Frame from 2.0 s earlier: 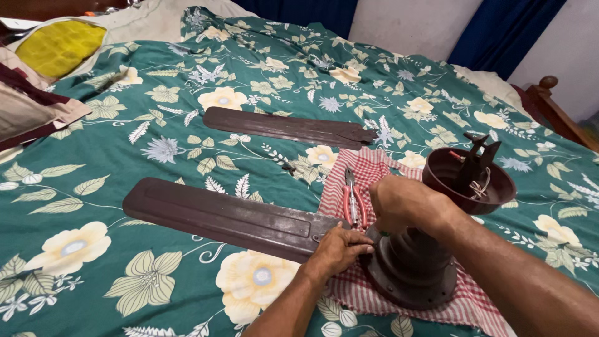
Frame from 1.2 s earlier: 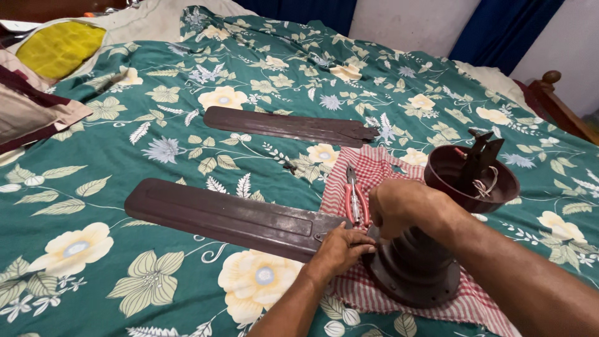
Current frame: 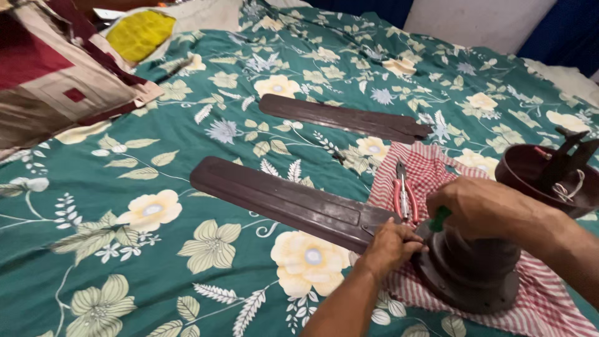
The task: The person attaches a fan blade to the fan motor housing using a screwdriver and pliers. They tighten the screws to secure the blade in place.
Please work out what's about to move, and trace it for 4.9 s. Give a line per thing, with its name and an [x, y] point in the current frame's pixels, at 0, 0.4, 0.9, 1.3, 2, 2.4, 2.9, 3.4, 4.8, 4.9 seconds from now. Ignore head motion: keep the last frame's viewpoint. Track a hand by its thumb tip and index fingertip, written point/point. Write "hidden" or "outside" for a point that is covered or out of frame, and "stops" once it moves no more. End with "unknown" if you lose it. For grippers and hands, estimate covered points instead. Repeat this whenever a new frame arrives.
green-handled screwdriver: [438, 221] [440, 223] [447, 230] [436, 227] [446, 230] [435, 231] [439, 237] [432, 239] [444, 233] [447, 233]
left hand: [423, 250]/[420, 244] [419, 259]/[426, 239] [418, 258]/[426, 245] [419, 257]/[424, 243] [429, 253]/[428, 242] [429, 253]/[427, 245] [431, 254]/[428, 245] stops
right hand: [446, 220]/[433, 216] [441, 225]/[434, 216] [462, 227]/[447, 227] [451, 224]/[446, 220] [465, 228]/[456, 226] [455, 230]/[452, 227] [465, 237]/[446, 236] [459, 239]/[448, 238] [468, 233]/[460, 229] [466, 235]/[456, 234]

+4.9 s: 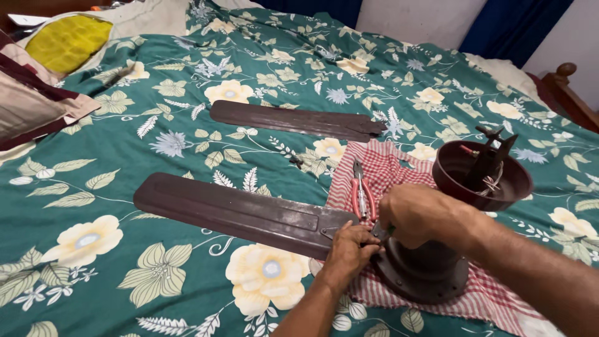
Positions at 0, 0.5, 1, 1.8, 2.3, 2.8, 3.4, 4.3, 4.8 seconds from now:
right hand: [404, 231]/[395, 231] [403, 229]/[396, 226] [408, 231]/[399, 230] [405, 235]/[386, 234] [399, 228]/[404, 222] [400, 230]/[399, 233] [401, 250]/[375, 230] [402, 230]/[389, 233] [395, 231]/[400, 230]

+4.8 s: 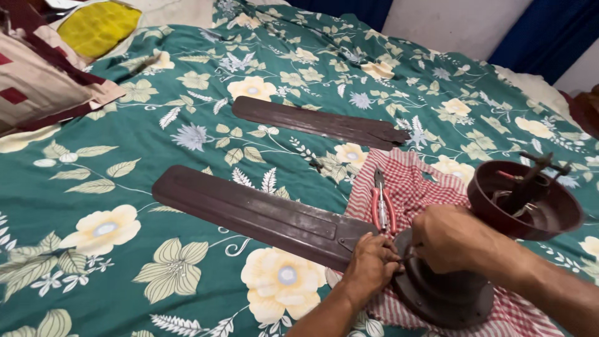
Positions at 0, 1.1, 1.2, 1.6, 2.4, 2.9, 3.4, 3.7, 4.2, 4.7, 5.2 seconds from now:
green-handled screwdriver: [412, 253] [405, 252] [407, 251] [413, 253] [413, 253] [417, 245] [422, 236] [418, 231] [417, 230] [415, 225] [409, 231]
left hand: [402, 269]/[396, 263] [400, 267]/[399, 260] [399, 267]/[399, 260] [404, 269]/[401, 263] [404, 263]/[405, 255] [402, 262]/[406, 254] [405, 252]/[407, 244] [403, 246]/[404, 238] [405, 243]/[405, 236] [406, 244]/[404, 236] [400, 246]/[399, 238]
right hand: [425, 251]/[430, 251] [430, 249]/[426, 249] [432, 246]/[428, 246] [434, 249]/[424, 246] [439, 248]/[437, 251] [413, 250]/[409, 239] [437, 234]/[421, 226] [434, 221]/[416, 218] [431, 223]/[415, 224] [426, 212]/[425, 213] [431, 222]/[427, 219]

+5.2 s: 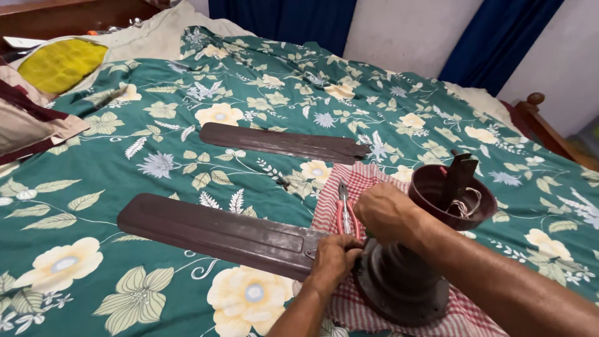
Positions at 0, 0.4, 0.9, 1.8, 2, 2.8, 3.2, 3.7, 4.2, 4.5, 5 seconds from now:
green-handled screwdriver: [367, 235] [362, 236] [364, 238] [370, 239] [370, 240] [371, 248] [369, 251] [394, 285] [398, 273] [344, 253] [345, 229]
brown ceiling fan motor housing with downrod and canopy: [407, 272] [407, 272] [407, 272] [407, 272] [407, 272] [407, 272] [407, 272] [407, 272] [411, 265] [410, 269] [412, 260]
brown fan blade: [228, 236] [223, 233] [228, 234] [229, 234] [227, 233] [230, 232] [229, 235] [237, 232] [233, 239] [229, 239] [245, 199]
left hand: [362, 251]/[361, 243] [362, 249]/[361, 243] [363, 249]/[362, 243] [364, 249]/[364, 243] [365, 249]/[364, 243] [361, 254]/[364, 245] [357, 257]/[360, 245] [344, 247]/[342, 253] [372, 274]/[359, 243] [347, 273]/[342, 244] [346, 254]/[344, 244]
right hand: [385, 224]/[381, 222] [383, 228]/[378, 226] [383, 232]/[379, 232] [390, 234]/[381, 232] [389, 231]/[383, 229] [384, 235]/[385, 237] [387, 244]/[387, 241] [408, 298]/[399, 279] [385, 266]/[388, 254] [351, 268]/[343, 240] [346, 252]/[342, 228]

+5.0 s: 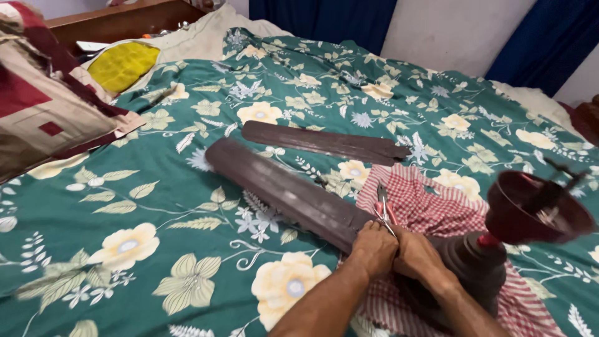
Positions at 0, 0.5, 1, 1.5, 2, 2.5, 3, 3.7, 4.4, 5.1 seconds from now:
green-handled screwdriver: [390, 230] [424, 205] [431, 226] [441, 262] [542, 268] [488, 269] [507, 254] [504, 241] [512, 271] [496, 281]
brown ceiling fan motor housing with downrod and canopy: [468, 267] [476, 260] [489, 252] [475, 243] [477, 258] [470, 252] [471, 244] [465, 246] [480, 257] [481, 258]
brown fan blade: [290, 195] [376, 147] [426, 156] [423, 165] [423, 165] [423, 165] [426, 166] [425, 164] [490, 194] [492, 201]
left hand: [390, 257]/[387, 247] [408, 209]/[410, 193] [428, 218]/[424, 203] [431, 238]/[429, 221] [575, 235]/[487, 178] [584, 225]/[480, 177] [493, 246]/[430, 223] [464, 295]/[424, 227] [440, 286]/[450, 227] [468, 279]/[437, 233]
right hand: [390, 254]/[386, 230] [414, 217]/[428, 216] [435, 215]/[458, 214] [433, 244]/[443, 222] [523, 238]/[548, 224] [485, 235]/[493, 234] [498, 233]/[499, 222] [497, 227]/[499, 218] [506, 263]/[510, 253] [491, 270]/[519, 247]

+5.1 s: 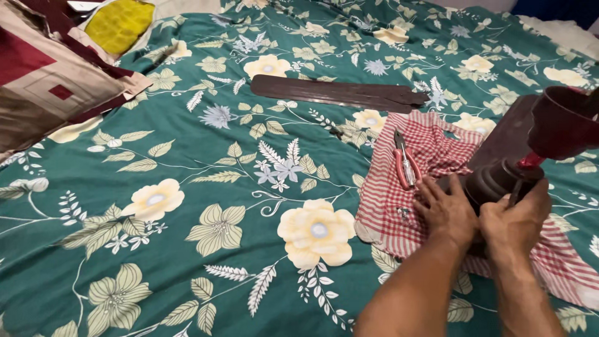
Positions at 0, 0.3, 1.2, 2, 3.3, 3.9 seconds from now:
green-handled screwdriver: [506, 210] [490, 228] [479, 245] [479, 240] [443, 214] [395, 163]
brown ceiling fan motor housing with downrod and canopy: [492, 190] [489, 189] [478, 194] [472, 197] [491, 180] [491, 180]
brown fan blade: [507, 136] [501, 135] [582, 175] [550, 175] hidden [504, 138]
left hand: [478, 212]/[450, 171] [488, 227]/[454, 178] [454, 222]/[453, 159] [428, 199]/[412, 200] [438, 147]/[451, 167] [379, 111]/[370, 116]
right hand: [502, 200]/[532, 176] [489, 202]/[515, 169] [484, 220]/[499, 193] [487, 214]/[506, 190] [447, 189]/[450, 170] [393, 141]/[396, 125]

